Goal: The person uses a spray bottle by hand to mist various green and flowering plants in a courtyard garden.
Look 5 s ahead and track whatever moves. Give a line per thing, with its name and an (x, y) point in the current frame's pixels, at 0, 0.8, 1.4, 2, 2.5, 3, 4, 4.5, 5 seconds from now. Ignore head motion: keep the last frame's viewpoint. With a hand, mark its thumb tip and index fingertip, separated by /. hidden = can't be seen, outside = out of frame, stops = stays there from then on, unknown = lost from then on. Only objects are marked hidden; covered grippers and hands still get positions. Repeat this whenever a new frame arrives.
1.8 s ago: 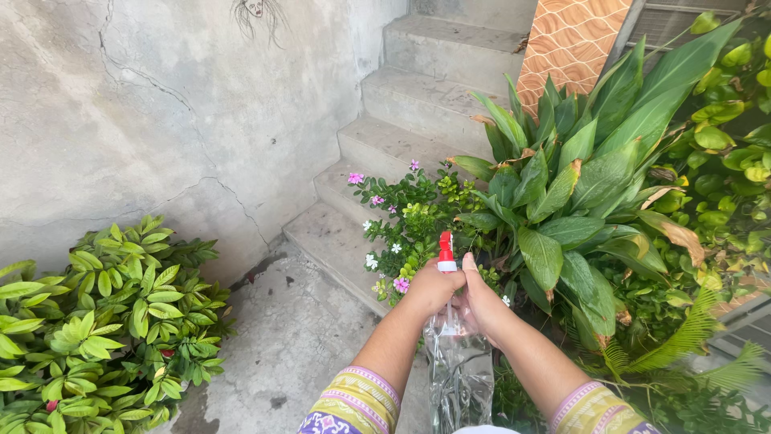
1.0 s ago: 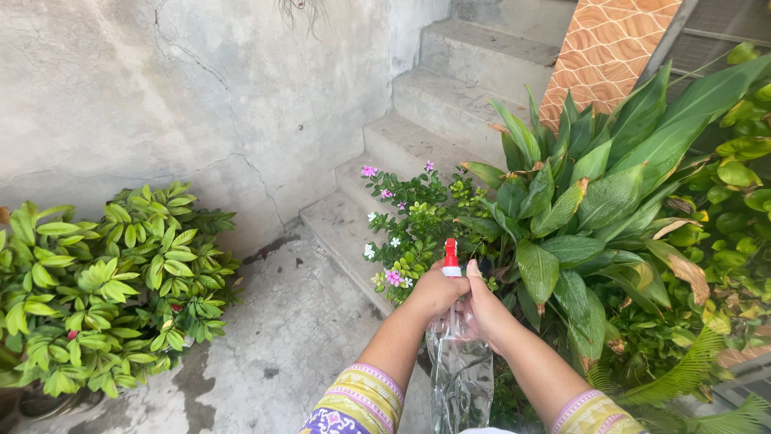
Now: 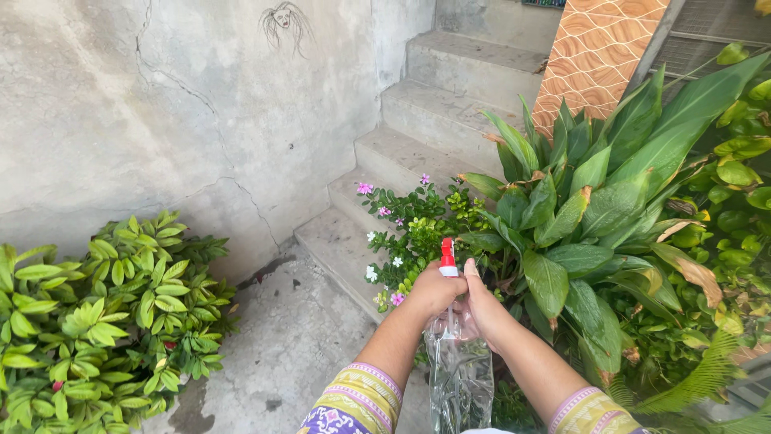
clear spray bottle with red nozzle: (458, 353) (417, 321) (424, 317) (436, 305) (428, 292) (425, 292) (415, 278) (416, 285) (410, 286)
left hand: (467, 284)/(461, 275) (427, 261)/(420, 256) (435, 258)/(424, 250) (445, 246)/(434, 237) (442, 238)/(440, 238) (441, 241)/(441, 243) (430, 222)/(426, 220) (431, 236)/(420, 230) (423, 236)/(415, 232)
right hand: (471, 263)/(439, 282) (432, 241)/(405, 263) (441, 236)/(411, 256) (455, 223)/(421, 243) (450, 216)/(418, 241) (450, 219)/(419, 241) (441, 203)/(413, 219) (439, 212)/(405, 237) (433, 216)/(401, 239)

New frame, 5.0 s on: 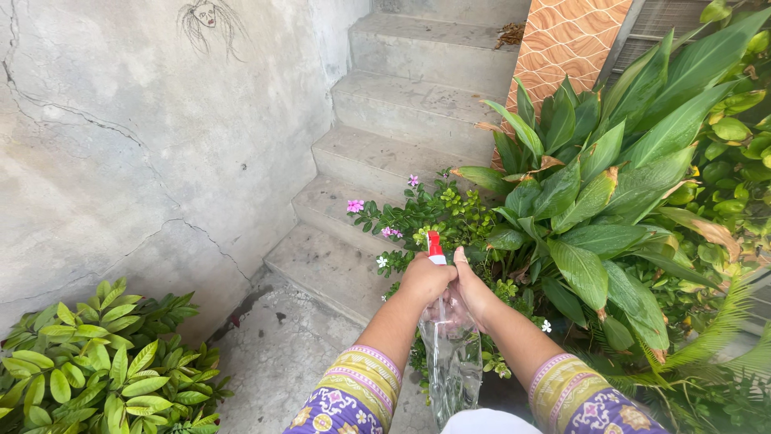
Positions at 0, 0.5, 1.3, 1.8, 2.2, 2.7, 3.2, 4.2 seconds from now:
clear spray bottle with red nozzle: (451, 338) (450, 334) (453, 339) (454, 341) (450, 345) (449, 348) (452, 362) (479, 415)
left hand: (452, 272)/(437, 266) (452, 271)/(437, 261) (454, 273)/(437, 257) (454, 276)/(437, 265) (451, 280)/(432, 269) (453, 283)/(446, 270) (452, 296)/(431, 287) (463, 341)/(451, 337)
right hand: (460, 247)/(423, 279) (462, 246)/(424, 274) (462, 248)/(424, 278) (464, 253)/(427, 281) (459, 255)/(422, 286) (459, 259)/(423, 286) (459, 272)/(423, 301) (470, 316)/(434, 344)

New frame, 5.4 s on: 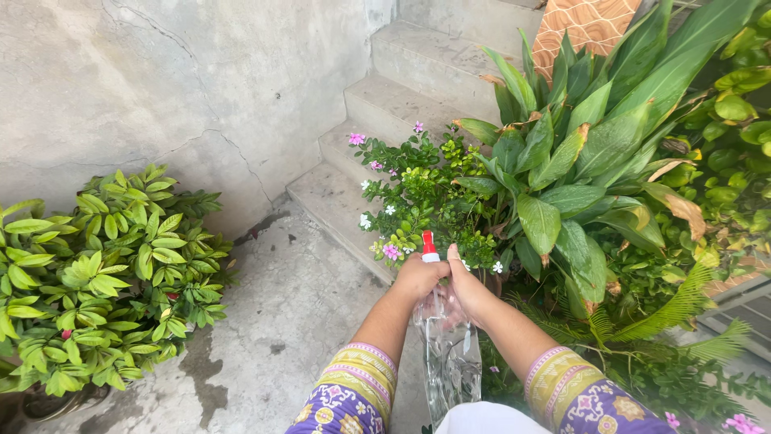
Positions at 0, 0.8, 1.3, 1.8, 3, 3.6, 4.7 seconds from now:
clear spray bottle with red nozzle: (447, 333) (477, 336) (475, 310) (475, 252) (489, 221) (504, 221) (506, 225)
left hand: (446, 269)/(437, 265) (484, 272)/(475, 266) (487, 251)/(483, 253) (488, 195)/(486, 197) (509, 171)/(506, 172) (524, 171)/(522, 172) (525, 172)/(516, 171)
right hand: (455, 247)/(425, 266) (497, 249)/(455, 269) (497, 230)/(459, 248) (501, 174)/(461, 200) (523, 151)/(484, 173) (538, 149)/(495, 174) (540, 153)/(498, 176)

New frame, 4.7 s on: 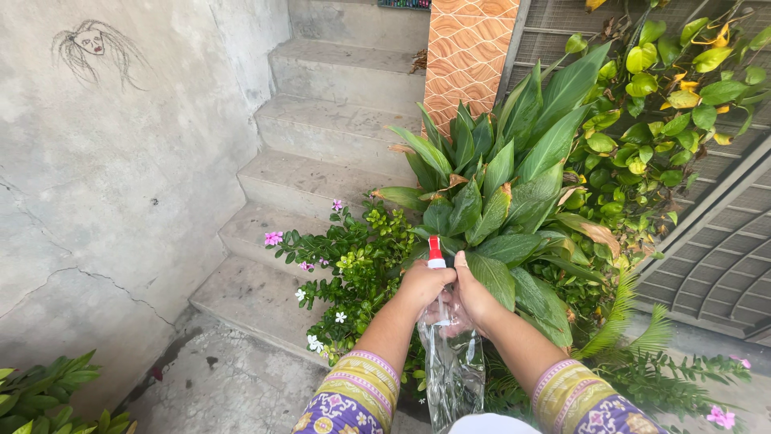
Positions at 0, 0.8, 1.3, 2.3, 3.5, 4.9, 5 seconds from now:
clear spray bottle with red nozzle: (451, 340) (441, 341) (413, 320) (434, 293) (478, 317) (521, 383) (524, 385)
left hand: (452, 275)/(442, 272) (444, 276)/(441, 274) (416, 258)/(408, 255) (444, 237)/(440, 235) (488, 254)/(485, 256) (520, 311)/(500, 303) (524, 312)/(508, 306)
right hand: (462, 253)/(426, 280) (453, 253)/(416, 279) (424, 238)/(393, 262) (454, 216)/(421, 240) (499, 231)/(457, 256) (532, 290)/(488, 315) (535, 293)/(492, 316)

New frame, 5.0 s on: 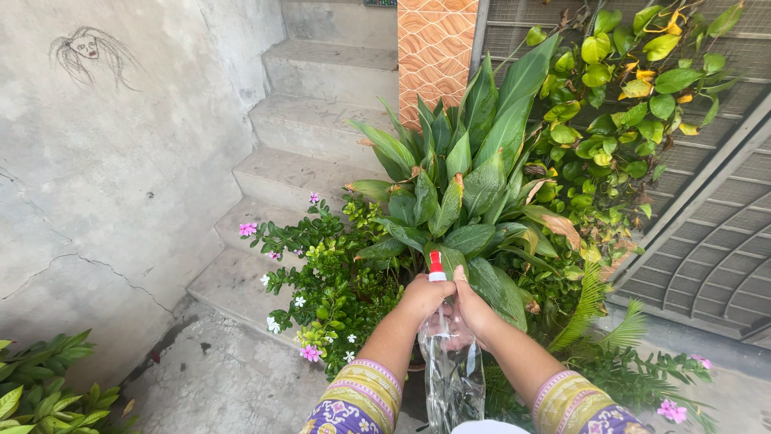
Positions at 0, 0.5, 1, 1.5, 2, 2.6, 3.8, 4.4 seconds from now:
clear spray bottle with red nozzle: (451, 352) (450, 355) (444, 358) (442, 361) (422, 356) (385, 373) (329, 338) (311, 342)
left hand: (455, 286)/(446, 283) (453, 290)/(440, 285) (448, 293)/(441, 284) (444, 291)/(437, 287) (421, 291)/(412, 283) (374, 304)/(375, 302) (333, 278)/(337, 272) (317, 281)/(321, 275)
right hand: (460, 267)/(429, 291) (461, 271)/(429, 295) (450, 271)/(420, 289) (417, 266)/(411, 272) (394, 272)/(390, 286) (349, 292)/(350, 299) (304, 259)/(299, 272) (294, 262)/(290, 278)

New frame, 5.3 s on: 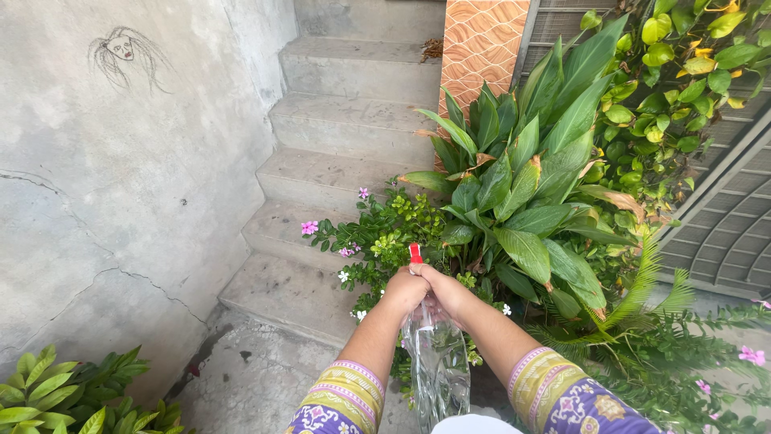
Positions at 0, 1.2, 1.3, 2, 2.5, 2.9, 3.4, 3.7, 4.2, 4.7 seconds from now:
clear spray bottle with red nozzle: (435, 346) (433, 344) (434, 344) (451, 339) (467, 348) (493, 362) (510, 376) (506, 383) (510, 398) (510, 408)
left hand: (431, 282)/(427, 275) (426, 279)/(429, 276) (426, 280)/(426, 278) (431, 276)/(420, 273) (438, 282)/(430, 279) (461, 297)/(458, 296) (474, 314)/(468, 313) (470, 323)/(469, 322) (474, 334)/(456, 333) (476, 343)/(470, 341)
right hand: (414, 264)/(405, 282) (412, 263)/(398, 275) (411, 264)/(399, 279) (417, 262)/(411, 285) (425, 269)/(420, 291) (449, 286)/(439, 306) (466, 300)/(456, 323) (463, 310)/(452, 334) (464, 324)/(453, 348) (463, 332)/(453, 353)

